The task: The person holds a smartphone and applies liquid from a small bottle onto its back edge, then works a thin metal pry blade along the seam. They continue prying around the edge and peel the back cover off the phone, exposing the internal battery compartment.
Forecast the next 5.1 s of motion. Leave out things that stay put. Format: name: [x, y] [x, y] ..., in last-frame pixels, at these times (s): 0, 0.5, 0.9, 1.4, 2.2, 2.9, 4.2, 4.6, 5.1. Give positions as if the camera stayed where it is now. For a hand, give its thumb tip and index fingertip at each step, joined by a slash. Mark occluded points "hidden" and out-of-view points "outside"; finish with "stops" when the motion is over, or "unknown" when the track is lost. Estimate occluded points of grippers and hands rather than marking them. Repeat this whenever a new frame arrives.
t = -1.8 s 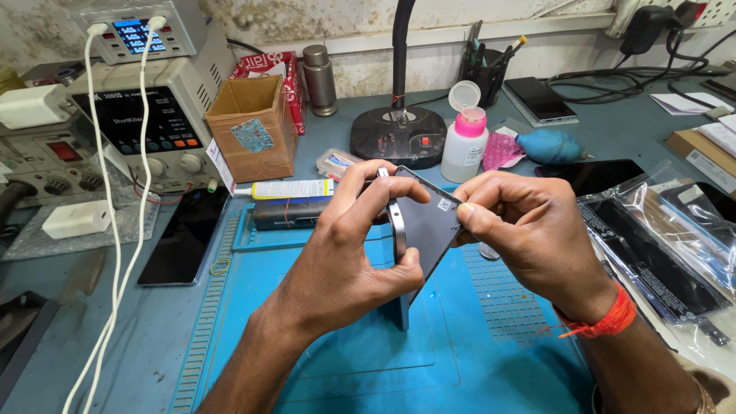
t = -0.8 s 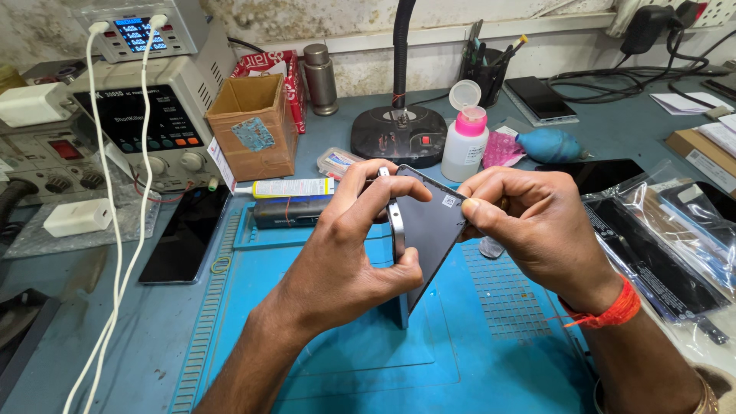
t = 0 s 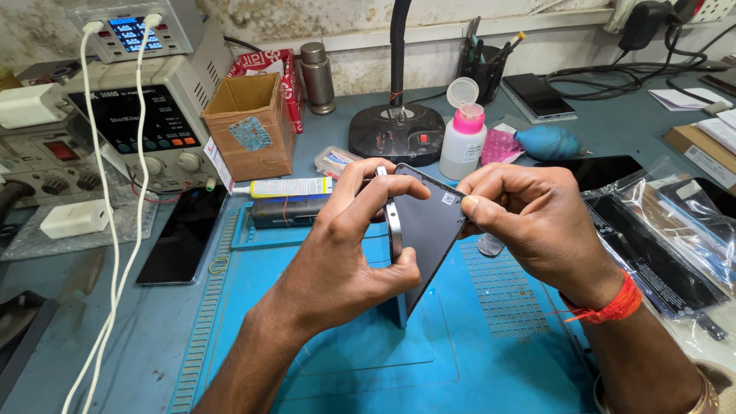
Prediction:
silver smartphone body: [396, 244] [395, 243] [394, 244] [381, 241] [379, 231] [393, 230] [399, 238] stops
iridescent phone back cover: [428, 228] [428, 228] [429, 227] [413, 233] [415, 256] [426, 264] [438, 273] [440, 276] [442, 282]
left hand: [407, 259]/[420, 196] [405, 261]/[421, 196] [405, 259]/[422, 195] [390, 248]/[413, 175] [411, 245]/[378, 134] [408, 248]/[405, 151] [404, 251]/[445, 207] [403, 252]/[446, 210] [399, 251]/[441, 204]
right hand: [470, 206]/[470, 217] [470, 206]/[470, 216] [472, 204]/[472, 216] [448, 220]/[447, 231] [438, 234]/[427, 201] [462, 244]/[460, 229] [485, 250]/[483, 238] [496, 257]/[489, 245] [506, 260]/[487, 249]

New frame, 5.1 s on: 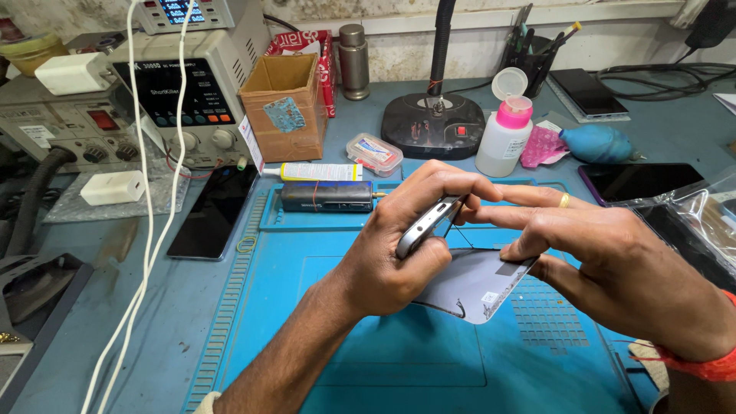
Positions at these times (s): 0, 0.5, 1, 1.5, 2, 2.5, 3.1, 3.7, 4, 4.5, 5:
silver smartphone body: [428, 232] [428, 232] [436, 221] [430, 240] [390, 195] [360, 203] [388, 203] [392, 207] [399, 204] [401, 203] [408, 201]
iridescent phone back cover: [471, 282] [473, 284] [463, 250] [475, 240] [420, 180] [385, 188] [413, 182] [413, 190] [417, 187] [426, 184] [429, 184]
left hand: [429, 246]/[479, 201] [428, 248]/[481, 202] [438, 258]/[455, 163] [448, 267]/[461, 192] [423, 213]/[401, 158] [365, 171]/[393, 141] [411, 199]/[404, 177] [422, 210]/[392, 153] [431, 219]/[361, 147] [443, 232]/[367, 146] [450, 242]/[371, 142]
right hand: [540, 265]/[523, 252] [536, 267]/[526, 254] [497, 221]/[499, 207] [508, 186]/[515, 154] [446, 261]/[453, 249] [439, 290]/[449, 246] [434, 256]/[433, 249] [442, 246]/[438, 247] [444, 244]/[437, 247] [448, 237]/[439, 246] [447, 233]/[442, 245]

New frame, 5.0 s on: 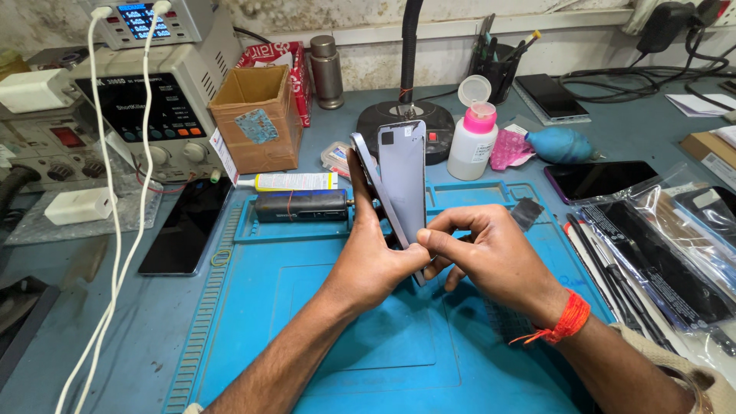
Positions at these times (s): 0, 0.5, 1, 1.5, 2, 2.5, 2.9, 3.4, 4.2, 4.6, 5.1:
silver smartphone body: [384, 207] [387, 207] [379, 210] [379, 211] [380, 210] [380, 211] [379, 211] [379, 211] [379, 211] [379, 211] [372, 221]
iridescent phone back cover: [404, 190] [404, 190] [395, 193] [393, 194] [391, 196] [391, 196] [389, 197] [388, 197] [386, 197] [385, 197] [377, 207]
left hand: [426, 245]/[346, 150] [427, 256]/[368, 155] [422, 250]/[379, 169] [416, 250]/[355, 165] [417, 251]/[351, 163] [416, 252]/[354, 163] [416, 251]/[353, 161] [416, 250]/[357, 163] [416, 250]/[366, 168] [416, 251]/[375, 172] [415, 257]/[351, 183]
right hand: [423, 237]/[419, 249] [421, 237]/[421, 253] [430, 257]/[421, 267] [429, 265]/[420, 267] [426, 267]/[419, 268] [428, 267]/[420, 264] [428, 266]/[419, 265] [429, 265]/[420, 265] [430, 263]/[429, 266] [431, 264]/[431, 265] [426, 265]/[436, 270]

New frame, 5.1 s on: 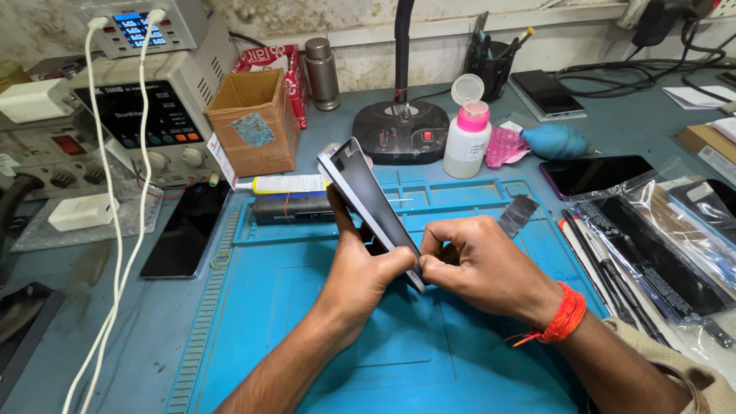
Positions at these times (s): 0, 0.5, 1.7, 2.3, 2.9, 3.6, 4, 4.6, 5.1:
silver smartphone body: [369, 221] [364, 233] [357, 236] [358, 236] [358, 236] [349, 221] [350, 215] [350, 217] [333, 214]
iridescent phone back cover: [374, 207] [369, 215] [366, 219] [366, 219] [366, 219] [352, 210] [354, 205] [356, 206] [338, 201]
left hand: [412, 256]/[349, 183] [408, 264]/[348, 189] [400, 271]/[341, 194] [401, 269]/[355, 201] [399, 270]/[355, 203] [326, 239]/[380, 191] [323, 228]/[387, 191] [327, 231]/[390, 193] [313, 227]/[367, 182]
right hand: [424, 263]/[434, 268] [423, 270]/[430, 272] [417, 271]/[426, 272] [417, 271]/[427, 270] [419, 271]/[426, 271] [431, 246]/[407, 212] [404, 323]/[367, 227] [394, 335]/[348, 256] [405, 296]/[365, 236]

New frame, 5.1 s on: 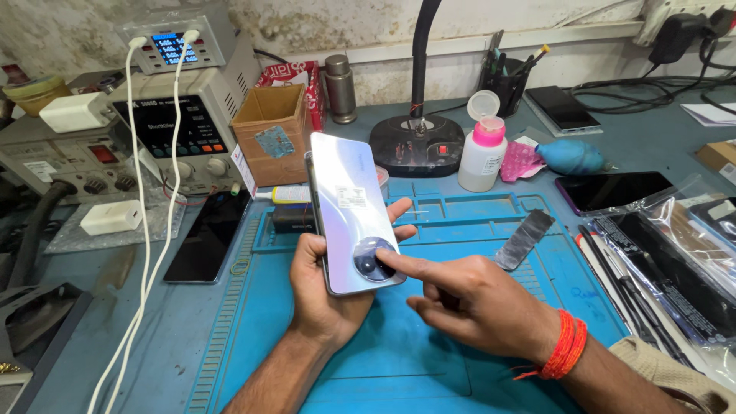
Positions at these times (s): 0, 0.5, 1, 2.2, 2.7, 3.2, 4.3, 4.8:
silver smartphone body: [348, 224] [355, 229] [356, 250] [359, 315] [356, 319] stops
iridescent phone back cover: [354, 212] [368, 217] [364, 238] [365, 301] stops
left hand: [330, 236]/[382, 194] [380, 242]/[368, 205] [402, 272]/[343, 215] [402, 329]/[340, 278] [401, 332]/[339, 284] stops
right hand: [418, 308]/[380, 247] [430, 274]/[431, 255] [424, 292]/[424, 289] [428, 327]/[438, 330] stops

